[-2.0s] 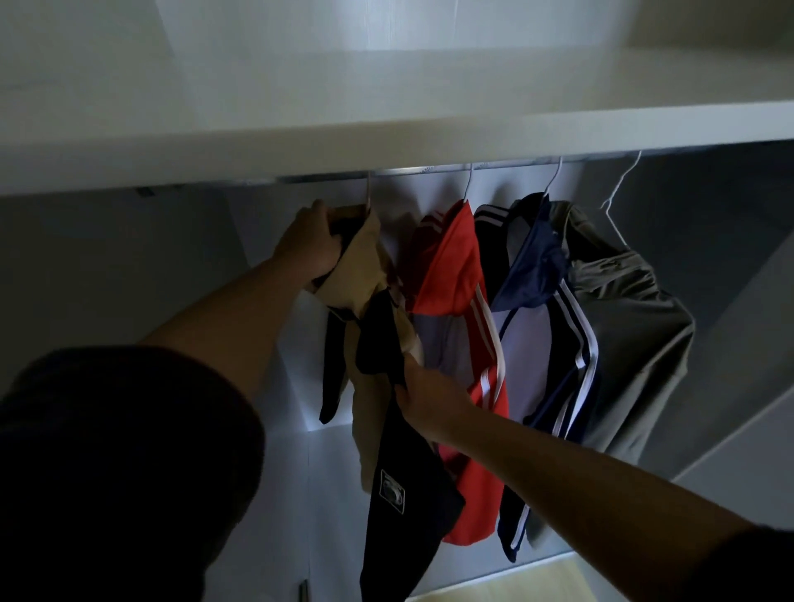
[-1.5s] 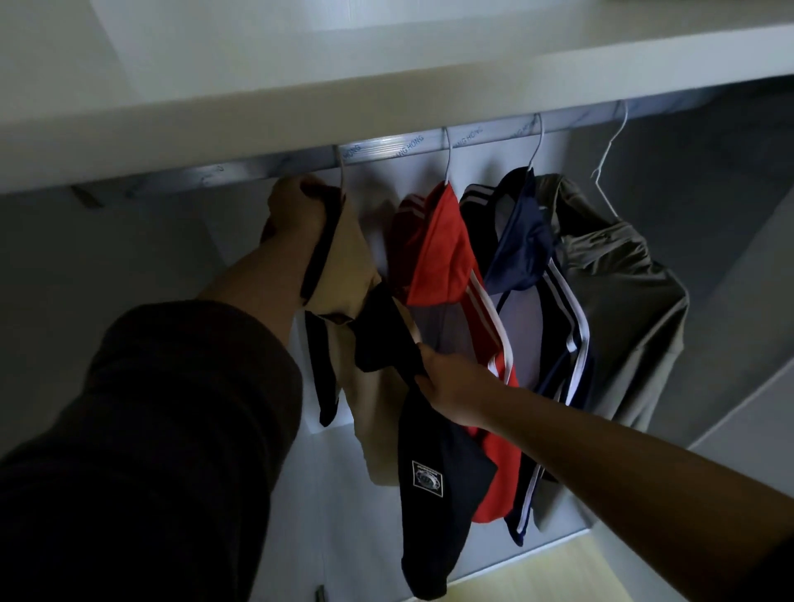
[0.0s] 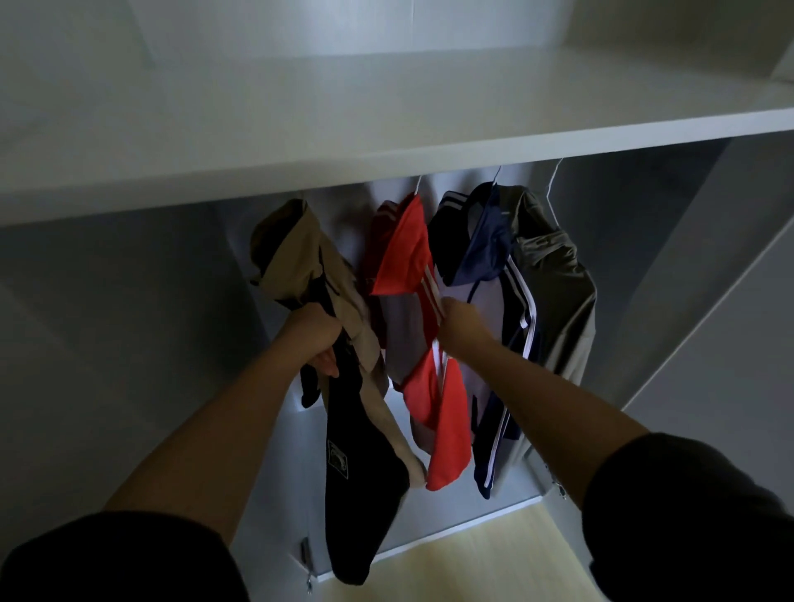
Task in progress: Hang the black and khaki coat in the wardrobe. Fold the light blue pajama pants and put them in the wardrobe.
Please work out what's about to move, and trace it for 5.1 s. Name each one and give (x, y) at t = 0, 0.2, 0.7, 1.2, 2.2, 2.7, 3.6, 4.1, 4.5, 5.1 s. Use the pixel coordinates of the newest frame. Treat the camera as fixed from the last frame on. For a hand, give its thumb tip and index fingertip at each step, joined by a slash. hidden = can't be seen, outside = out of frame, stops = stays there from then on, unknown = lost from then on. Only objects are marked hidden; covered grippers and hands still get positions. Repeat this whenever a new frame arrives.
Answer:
red hooded jacket: (419, 335) (404, 341) (377, 318) (377, 318) (377, 318) (377, 318) (377, 318) hidden hidden hidden
navy hooded jacket with white stripes: (490, 317) (490, 317) (490, 317) (490, 317) (479, 313) (465, 333) (446, 312) hidden hidden hidden
olive gray garment: (558, 304) (558, 304) (558, 304) (558, 304) (558, 304) (559, 312) (598, 327) hidden hidden hidden
left hand: (330, 324)/(333, 340) (328, 323)/(335, 345) (403, 395)/(387, 369) outside (635, 415)/(607, 417) (525, 268)/(513, 298) (592, 366)/(554, 354) unknown
right hand: (445, 321)/(443, 317) (433, 324)/(430, 321) (510, 403)/(513, 370) outside outside (577, 278)/(593, 258) (687, 389)/(690, 359) unknown

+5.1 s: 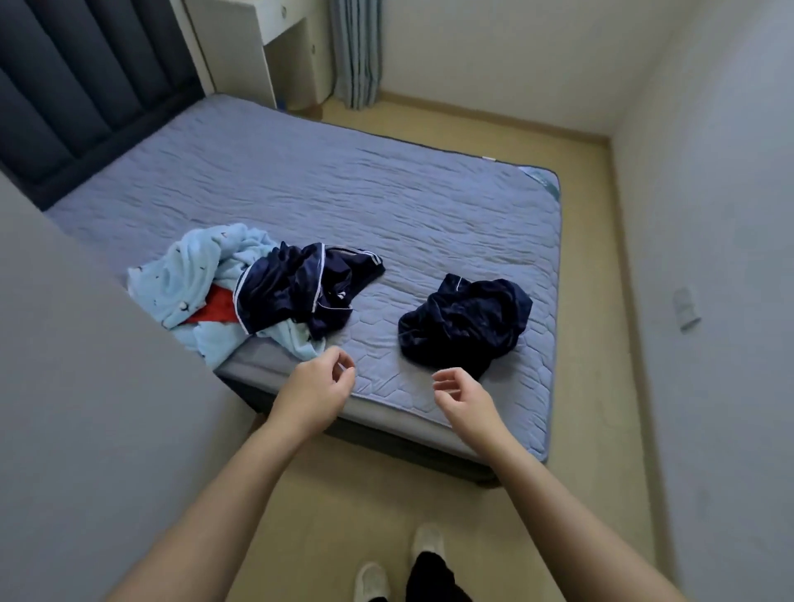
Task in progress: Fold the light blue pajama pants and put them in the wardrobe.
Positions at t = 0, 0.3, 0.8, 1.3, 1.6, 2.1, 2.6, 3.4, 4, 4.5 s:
dark navy velvet garment: (465, 323) (465, 323) (465, 323) (439, 294) (346, 181) (413, 245) stops
navy shorts with white stripes: (304, 288) (304, 288) (304, 288) (306, 274) (298, 264) (287, 260) (287, 260) (287, 260) (295, 277) (329, 287)
light blue pajama top: (198, 267) (198, 267) (198, 267) (198, 267) (198, 267) (198, 267) (226, 230) (305, 145) (327, 226) (327, 226)
light blue pajama pants: (213, 340) (213, 340) (213, 340) (213, 340) (213, 340) (213, 340) (213, 340) (213, 340) (213, 340) (253, 312)
left hand: (350, 370)/(351, 374) (355, 310)/(354, 313) (324, 299)/(314, 274) (303, 278)/(310, 275) (301, 280)/(308, 274) (236, 261)/(225, 227) (259, 211)/(265, 207) (273, 92)/(267, 81) (235, 293)/(248, 286) (279, 306)/(283, 283)
right hand: (438, 390)/(432, 379) (447, 336)/(456, 323) (427, 332)/(446, 304) (421, 258)/(420, 255) (348, 186)/(361, 164) (295, 285)/(294, 261) (271, 246)/(283, 221) (325, 119)/(342, 111) (273, 292)/(254, 284) (340, 277)/(341, 276)

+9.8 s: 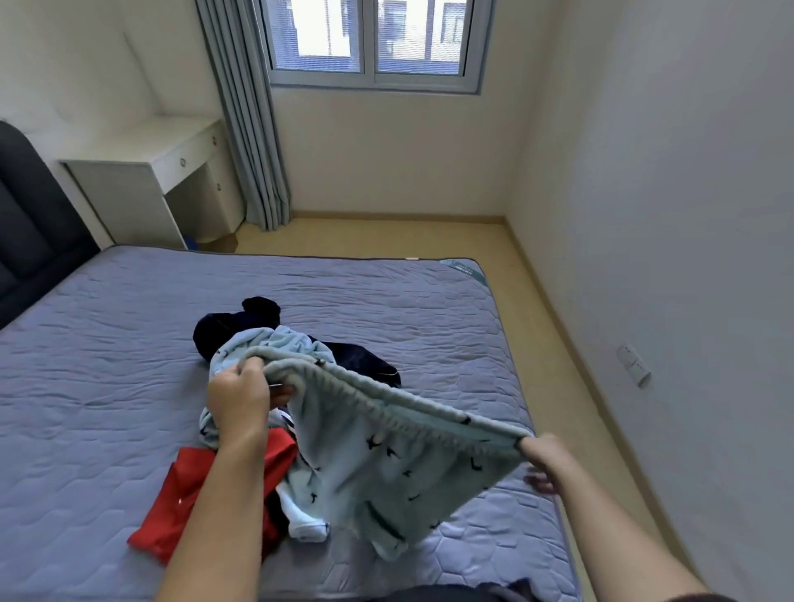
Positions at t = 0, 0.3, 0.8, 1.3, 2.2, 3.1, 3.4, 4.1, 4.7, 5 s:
light blue pajama pants: (385, 453) (394, 445) (400, 182) (413, 141) (394, 87) (401, 97) (406, 107) (420, 69) (436, 76) (425, 59)
left hand: (258, 365)/(277, 366) (265, 375)/(277, 386) outside outside outside outside outside outside outside outside
right hand: (525, 449)/(527, 455) (500, 381)/(493, 371) outside outside outside outside outside outside outside outside

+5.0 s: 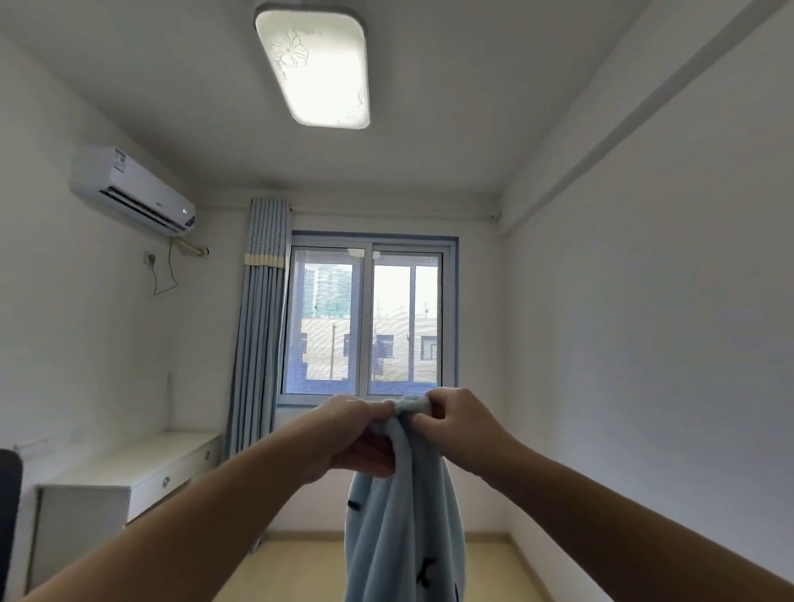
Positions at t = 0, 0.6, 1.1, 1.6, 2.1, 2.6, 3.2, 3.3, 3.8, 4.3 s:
light blue pajama pants: (404, 509) (380, 561) (407, 568) (408, 594) (408, 593) (392, 548) (414, 528) (427, 529) (463, 518) (458, 424)
left hand: (398, 406)/(395, 436) (403, 436)/(371, 436) (339, 527)/(347, 499) (310, 535)/(307, 536) (343, 506)/(354, 504) (285, 416)/(297, 408) (330, 378)/(341, 369) (353, 385)/(356, 379) (412, 408)/(391, 405) (404, 319)/(418, 286)
right hand: (407, 412)/(412, 424) (412, 451)/(408, 442) (435, 436)/(422, 417) (455, 471)/(424, 482) (512, 501)/(506, 503) (493, 432)/(500, 440) (511, 379)/(513, 393) (518, 372)/(523, 392) (506, 401)/(535, 423) (529, 328)/(517, 302)

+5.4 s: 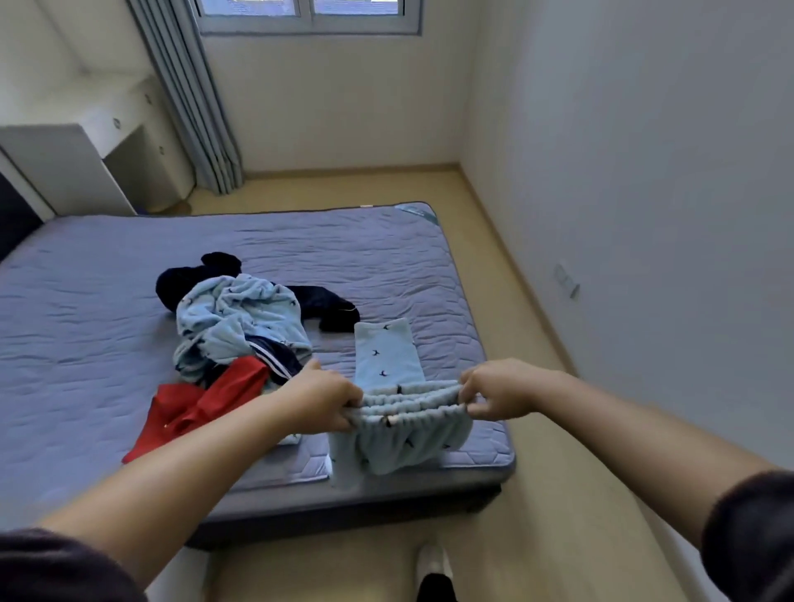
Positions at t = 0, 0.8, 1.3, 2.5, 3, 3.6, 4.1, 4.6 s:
light blue pajama pants: (397, 410) (384, 361) (383, 382) (385, 384) (385, 386) (386, 388) stops
left hand: (346, 415)/(339, 406) (356, 319)/(358, 316) (362, 360)/(350, 358) (354, 412)/(339, 417) (356, 427)/(355, 434) (342, 401)/(339, 413) (371, 375)/(368, 358) (374, 353)/(372, 338)
right hand: (466, 405)/(472, 412) (404, 315)/(411, 316) (405, 352)/(413, 347) (423, 412)/(427, 409) (427, 432)/(428, 437) (424, 384)/(425, 393) (392, 373)/(392, 356) (388, 348)/(393, 333)

